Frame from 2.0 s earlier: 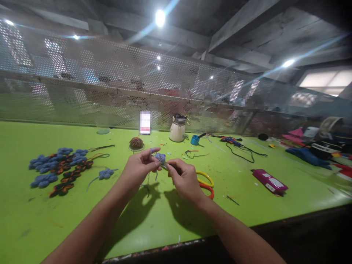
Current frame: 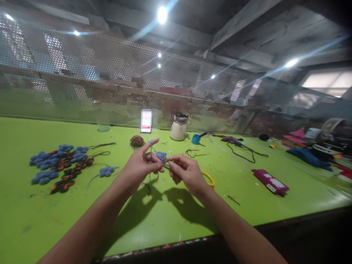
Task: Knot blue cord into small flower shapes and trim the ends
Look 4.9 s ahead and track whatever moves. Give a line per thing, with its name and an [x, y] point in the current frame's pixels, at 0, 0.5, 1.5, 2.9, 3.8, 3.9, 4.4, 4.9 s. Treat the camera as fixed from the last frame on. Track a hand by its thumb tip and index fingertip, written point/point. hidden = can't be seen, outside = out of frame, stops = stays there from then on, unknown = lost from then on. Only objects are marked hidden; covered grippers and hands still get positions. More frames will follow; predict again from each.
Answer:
crochet hook with dark green handle: [169, 167] [173, 171] [168, 167] [175, 170] stops
left hand: [166, 166]/[158, 140] [168, 163]/[158, 138] [167, 167]/[167, 149] [165, 162]/[164, 149] stops
right hand: [169, 164]/[167, 164] [171, 162]/[168, 163] [171, 164]/[168, 164] [171, 163]/[166, 156] stops

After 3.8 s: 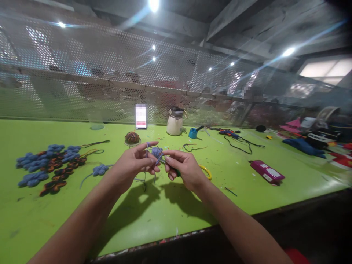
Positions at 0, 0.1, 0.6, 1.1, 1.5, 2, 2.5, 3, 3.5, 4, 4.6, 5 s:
left hand: [160, 161]/[158, 143] [159, 159]/[158, 144] [158, 159]/[158, 144] [162, 161]/[158, 144] [161, 162]/[158, 144] [160, 162]/[158, 144] [159, 163]/[159, 137] [159, 160]/[155, 139] [159, 157]/[153, 137] [157, 153]/[146, 127] [158, 152]/[148, 129] [159, 153]/[148, 129]
right hand: [165, 158]/[160, 154] [165, 158]/[160, 155] [164, 158]/[159, 152] [164, 159]/[159, 153] [164, 159]/[159, 153] [164, 159]/[159, 153] [163, 162]/[157, 153] [164, 162]/[157, 153] [165, 161]/[161, 157] [168, 161]/[165, 162] [169, 162]/[163, 161] [171, 162]/[164, 162]

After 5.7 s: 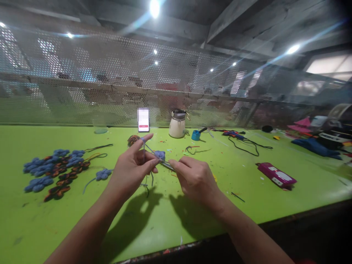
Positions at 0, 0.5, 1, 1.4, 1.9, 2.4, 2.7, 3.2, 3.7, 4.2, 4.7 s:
left hand: [162, 158]/[153, 136] [163, 159]/[149, 133] [164, 163]/[153, 137] [160, 158]/[154, 141] [163, 167]/[154, 142] [161, 167]/[154, 143] [158, 164]/[156, 143] [158, 165]/[156, 143] [160, 168]/[155, 143] [162, 167]/[154, 143] [160, 166]/[166, 141]
right hand: [179, 168]/[169, 164] [167, 165]/[161, 160] [168, 166]/[160, 157] [170, 164]/[163, 155] [170, 164]/[163, 157] [170, 166]/[163, 159] [170, 167]/[163, 160] [170, 166]/[163, 160] [170, 167]/[163, 160] [169, 168]/[162, 161] [168, 162]/[163, 155]

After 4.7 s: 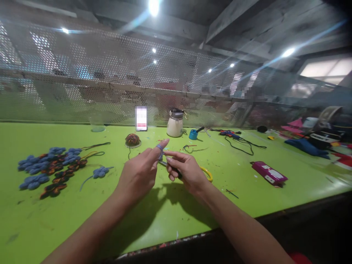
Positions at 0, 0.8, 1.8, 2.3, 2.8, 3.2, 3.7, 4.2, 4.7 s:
crochet hook with dark green handle: [171, 168] [164, 165] [166, 165] [168, 168] [163, 164] stops
left hand: [157, 163]/[163, 139] [157, 161]/[154, 141] [155, 161]/[155, 141] [156, 161]/[156, 143] [158, 161]/[156, 143] [157, 161]/[156, 144] [158, 162]/[156, 146] stops
right hand: [166, 159]/[161, 153] [168, 164]/[162, 155] [172, 166]/[161, 161] [177, 167]/[161, 164] stops

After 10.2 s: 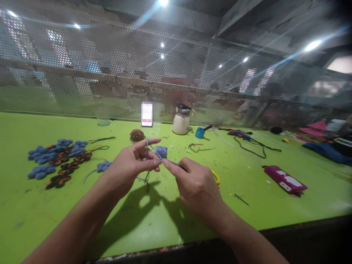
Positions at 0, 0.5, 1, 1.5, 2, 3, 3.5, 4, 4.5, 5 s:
right hand: [180, 172]/[163, 160] [181, 171]/[166, 161] [183, 168]/[167, 157] [185, 168]/[169, 156] [187, 168]/[169, 157] [187, 169]/[170, 157] [186, 169]/[169, 158] [186, 170]/[168, 159] stops

